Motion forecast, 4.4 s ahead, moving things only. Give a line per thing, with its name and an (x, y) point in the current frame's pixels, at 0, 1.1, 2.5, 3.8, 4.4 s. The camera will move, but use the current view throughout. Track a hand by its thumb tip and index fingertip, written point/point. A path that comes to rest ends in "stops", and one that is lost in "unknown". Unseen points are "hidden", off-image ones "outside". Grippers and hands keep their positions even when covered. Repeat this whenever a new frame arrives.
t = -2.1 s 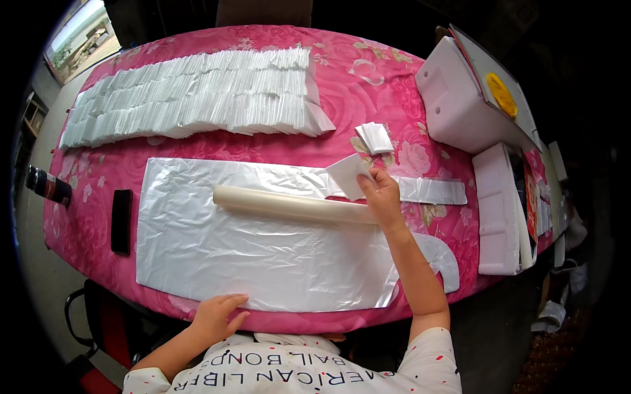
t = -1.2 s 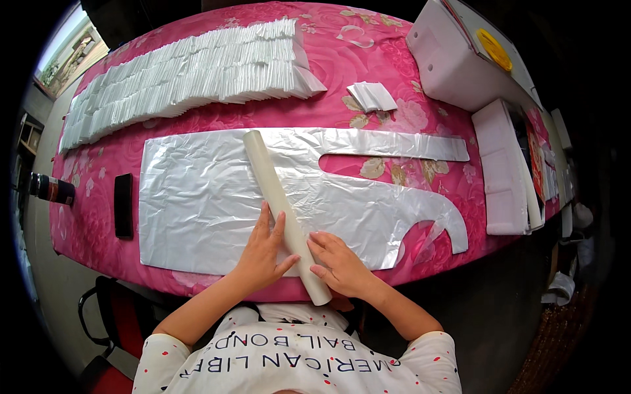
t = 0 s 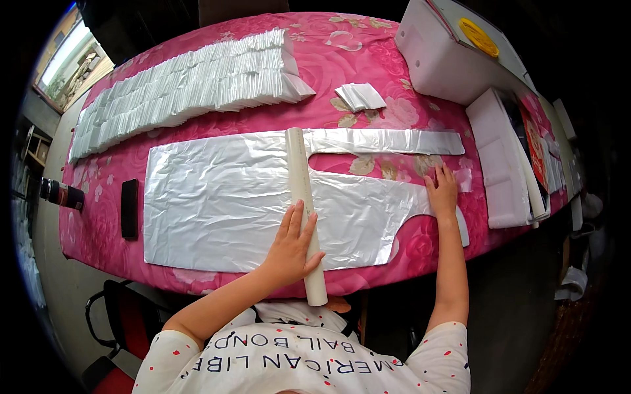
thin white plastic apron: (271, 200) (268, 197) (255, 207) (254, 202) (246, 202)
left hand: (320, 254)/(313, 214) (284, 214)/(289, 206) (270, 246)/(272, 245) (296, 234)/(296, 207) (298, 236)/(297, 208)
right hand: (426, 178)/(439, 162) (282, 265)/(279, 242) (293, 282)/(296, 268) (301, 194)/(317, 202) (341, 111)/(336, 103)

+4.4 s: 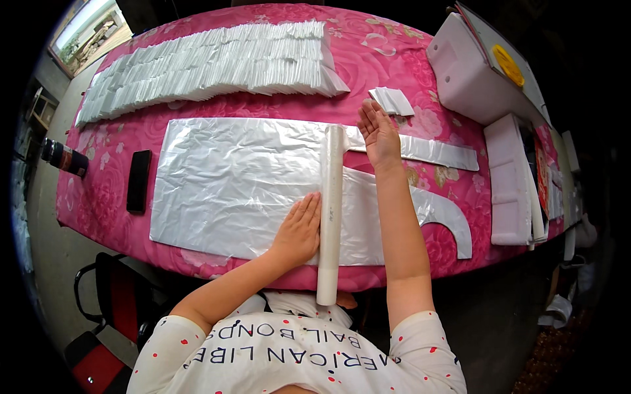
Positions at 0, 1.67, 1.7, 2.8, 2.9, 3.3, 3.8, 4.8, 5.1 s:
cream plastic tube: (331, 212) (180, 201) (183, 200) (283, 231) (274, 246) (270, 253) (259, 288) (295, 226) (322, 218)
thin white plastic apron: (276, 189) (176, 180) (176, 179) (290, 222) (284, 232) (284, 234) (378, 196) (310, 193) (310, 197)
left hand: (317, 229)/(320, 201) (191, 267)/(178, 242) (190, 270)/(184, 247) (258, 276)/(262, 268) (253, 284)/(258, 281) (251, 289)/(256, 287) (221, 314)/(234, 304) (301, 293)/(312, 255) (303, 293)/(314, 255)
right hand: (376, 113)/(371, 104) (165, 197)/(179, 158) (165, 194)/(183, 158) (302, 178)/(312, 172) (323, 166)/(334, 159) (323, 177)/(324, 182) (419, 149)/(421, 152) (323, 188)/(329, 167) (335, 233)/(333, 207)

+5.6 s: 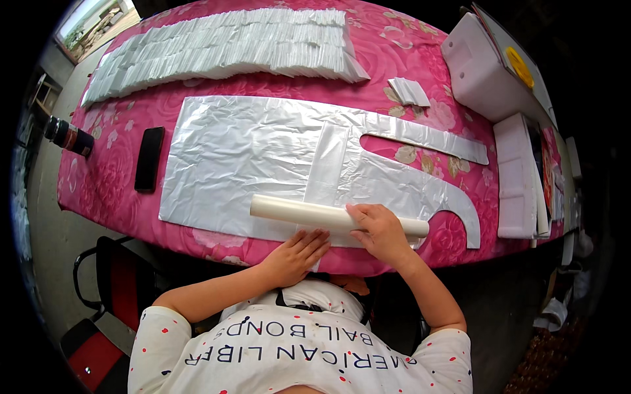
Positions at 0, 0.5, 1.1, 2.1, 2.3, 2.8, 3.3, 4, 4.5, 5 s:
cream plastic tube: (340, 217) (340, 146) stops
thin white plastic apron: (322, 185) (318, 196) (320, 201) (324, 192) (326, 190) (325, 187) (322, 205) (322, 203) (322, 202) (319, 187)
left hand: (309, 270)/(326, 242) (313, 268)/(329, 248) (299, 266)/(315, 254) (320, 228)/(322, 194) (320, 227)/(320, 194) (310, 208)/(321, 188) (299, 240)/(318, 223) (301, 236)/(316, 222) (304, 225)/(315, 208) (309, 194)/(295, 164)
right hand: (356, 231)/(352, 203) (346, 158)/(341, 133) (336, 241)/(316, 225) (329, 199)/(332, 206) (330, 203)/(340, 185) (339, 199)/(327, 182) (333, 230)/(324, 220) (335, 231)/(331, 223) (336, 220)/(333, 215) (330, 189)/(332, 199)

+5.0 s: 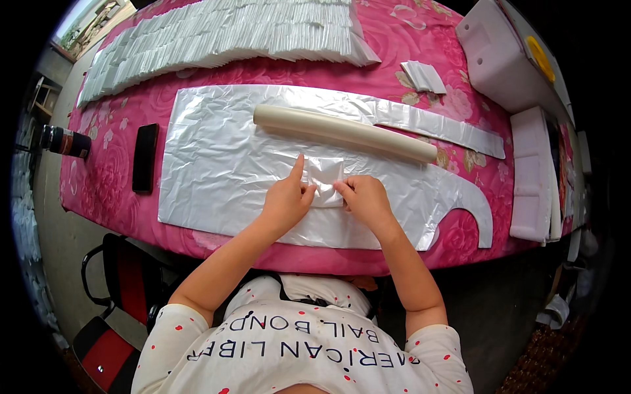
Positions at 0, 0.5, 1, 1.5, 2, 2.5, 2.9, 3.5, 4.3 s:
cream plastic tube: (346, 133) (346, 133) (346, 133) (346, 133) (346, 133) (346, 133) (346, 133) (336, 184) (356, 198)
thin white plastic apron: (324, 181) (330, 183) (332, 187) (314, 188) (254, 263) (435, 73) (441, 79) stops
thin white plastic apron: (278, 165) (278, 165) (278, 165) (278, 165) (278, 165) (278, 165) (278, 165) (278, 165) (319, 167)
left hand: (314, 189)/(298, 156) (342, 206)/(333, 162) (347, 213)/(331, 160) (259, 256)/(267, 251) (257, 266)/(259, 261) (281, 253)/(284, 239) (282, 253)/(286, 239) (349, 229)/(351, 191) (362, 243)/(369, 211)
right hand: (336, 184)/(339, 194) (337, 185)/(342, 198) (345, 209)/(355, 207) (284, 193)/(292, 162) (267, 255)/(263, 244) (441, 84)/(440, 84) (409, 105)/(419, 92) (392, 215)/(396, 190) (473, 204)/(478, 202)

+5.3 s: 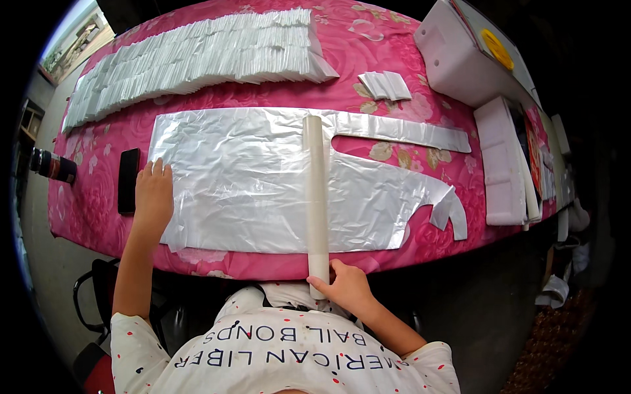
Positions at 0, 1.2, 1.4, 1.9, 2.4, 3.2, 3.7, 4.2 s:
cream plastic tube: (317, 202) (322, 207) (322, 207) (322, 207) (322, 207) (272, 201) (207, 201) (176, 206)
thin white plastic apron: (276, 181) (269, 178) (272, 178) (275, 168) (262, 164) (271, 176) (213, 183) (182, 192)
left hand: (173, 187)/(174, 171) (307, 216)/(308, 187) (308, 216)/(309, 188) (311, 215)/(310, 186) (305, 206)/(306, 174) (223, 151)/(240, 151) (155, 261)/(167, 251) (192, 269)/(169, 244)
right hand: (312, 280)/(329, 271) (372, 113)/(364, 110) (440, 123)/(435, 114) (217, 162)/(212, 148) (232, 219)/(223, 192) (244, 241)/(232, 211) (203, 210)/(189, 188) (164, 182)/(170, 147)

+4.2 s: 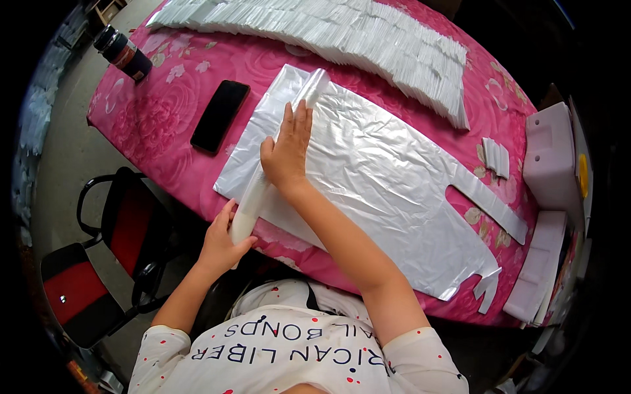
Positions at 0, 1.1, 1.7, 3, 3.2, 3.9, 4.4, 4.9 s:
cream plastic tube: (268, 167) (383, 183) (398, 189) (338, 252) (335, 252) (309, 258) (380, 227) (383, 234)
thin white plastic apron: (274, 153) (403, 167) (419, 178) (371, 243) (367, 243) (441, 227) (385, 215) (392, 214)
left hand: (255, 240)/(238, 202) (345, 281)/(350, 254) (329, 235)/(350, 244) (316, 276)/(311, 274) (316, 275)/(310, 274) (278, 279)/(277, 268) (370, 226)/(392, 215) (351, 288)/(376, 257)
right hand: (267, 137)/(293, 104) (370, 231)/(365, 202) (357, 244)/(353, 232) (433, 208)/(435, 208) (424, 209)/(423, 216) (493, 212)/(491, 217) (424, 174)/(427, 180) (417, 170)/(419, 174)

